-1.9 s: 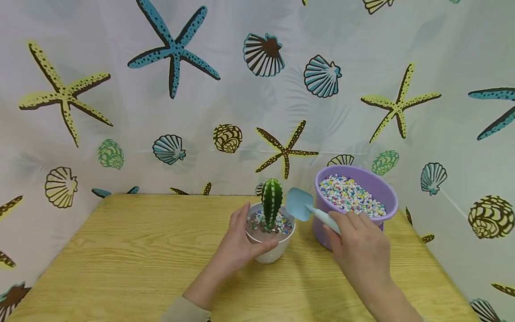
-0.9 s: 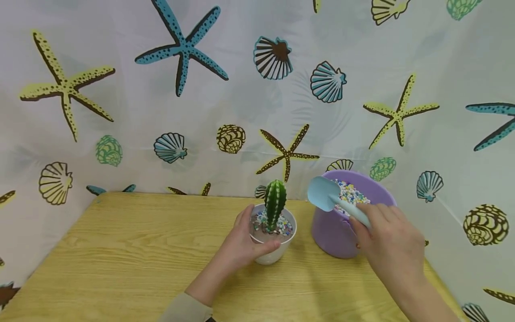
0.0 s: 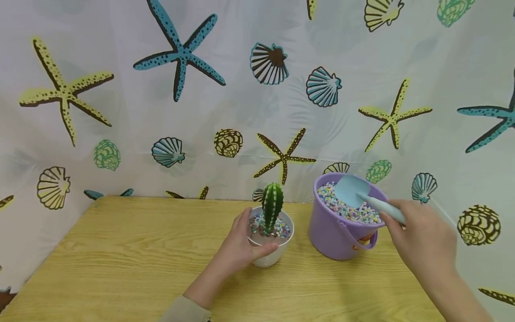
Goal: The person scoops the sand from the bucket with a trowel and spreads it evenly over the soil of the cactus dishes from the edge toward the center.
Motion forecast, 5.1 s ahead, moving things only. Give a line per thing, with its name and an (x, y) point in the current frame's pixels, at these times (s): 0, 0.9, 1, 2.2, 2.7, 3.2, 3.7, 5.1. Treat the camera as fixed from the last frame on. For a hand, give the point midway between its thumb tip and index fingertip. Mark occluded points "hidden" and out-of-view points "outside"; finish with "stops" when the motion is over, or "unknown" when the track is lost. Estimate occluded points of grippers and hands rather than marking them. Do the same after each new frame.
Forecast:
light blue trowel: (365, 198) (375, 211) (376, 212) (373, 213) (365, 210) (358, 206) (351, 203) (352, 203)
right hand: (358, 205) (363, 208) (365, 208) (359, 208) (354, 204) (345, 204) (337, 201) (338, 201)

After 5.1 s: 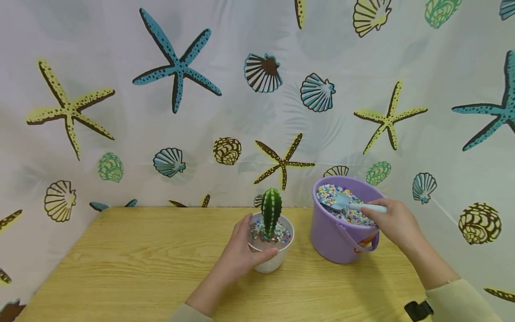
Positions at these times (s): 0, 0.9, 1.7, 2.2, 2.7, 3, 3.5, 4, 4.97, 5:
light blue trowel: (352, 205) (358, 204) (362, 209) (362, 211) (362, 209) (363, 209) (361, 208) (353, 212) (330, 225) (329, 225)
right hand: (338, 204) (346, 204) (350, 208) (350, 210) (350, 209) (351, 209) (349, 208) (343, 213) (325, 222) (324, 222)

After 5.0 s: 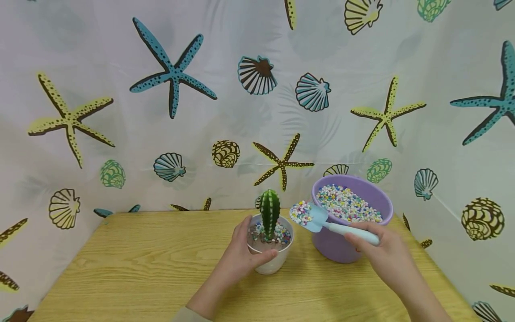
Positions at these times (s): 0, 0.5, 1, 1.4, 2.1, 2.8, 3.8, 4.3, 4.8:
light blue trowel: (328, 225) (321, 231) (316, 234) (313, 234) (314, 236) (314, 235) stops
right hand: (323, 223) (316, 228) (311, 231) stops

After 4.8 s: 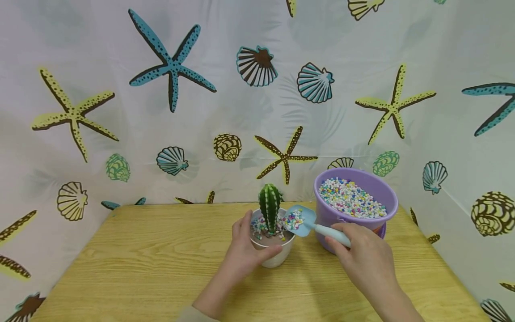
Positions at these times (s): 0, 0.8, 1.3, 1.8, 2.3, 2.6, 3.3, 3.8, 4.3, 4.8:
light blue trowel: (315, 226) (314, 226) (315, 226) (314, 224) (314, 222) (312, 220) (311, 220) (312, 219) (314, 217) (321, 213)
right hand: (308, 228) (308, 228) (308, 227) (308, 226) (307, 226) (306, 226) (304, 224) (304, 222) (307, 221) (316, 218)

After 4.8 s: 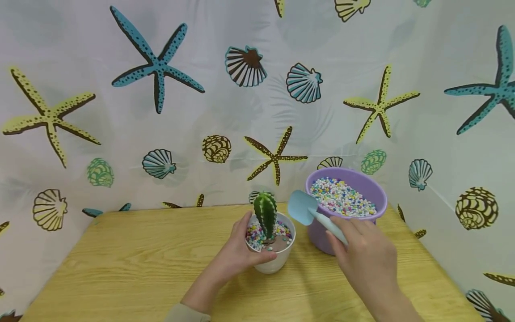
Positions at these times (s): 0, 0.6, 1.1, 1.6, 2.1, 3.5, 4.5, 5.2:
light blue trowel: (315, 214) (346, 196) (361, 196) (366, 201) (372, 204) (368, 207) (353, 201) (351, 196)
right hand: (310, 219) (338, 203) (352, 197) (353, 198) (357, 201) (353, 204) (337, 197) (335, 194)

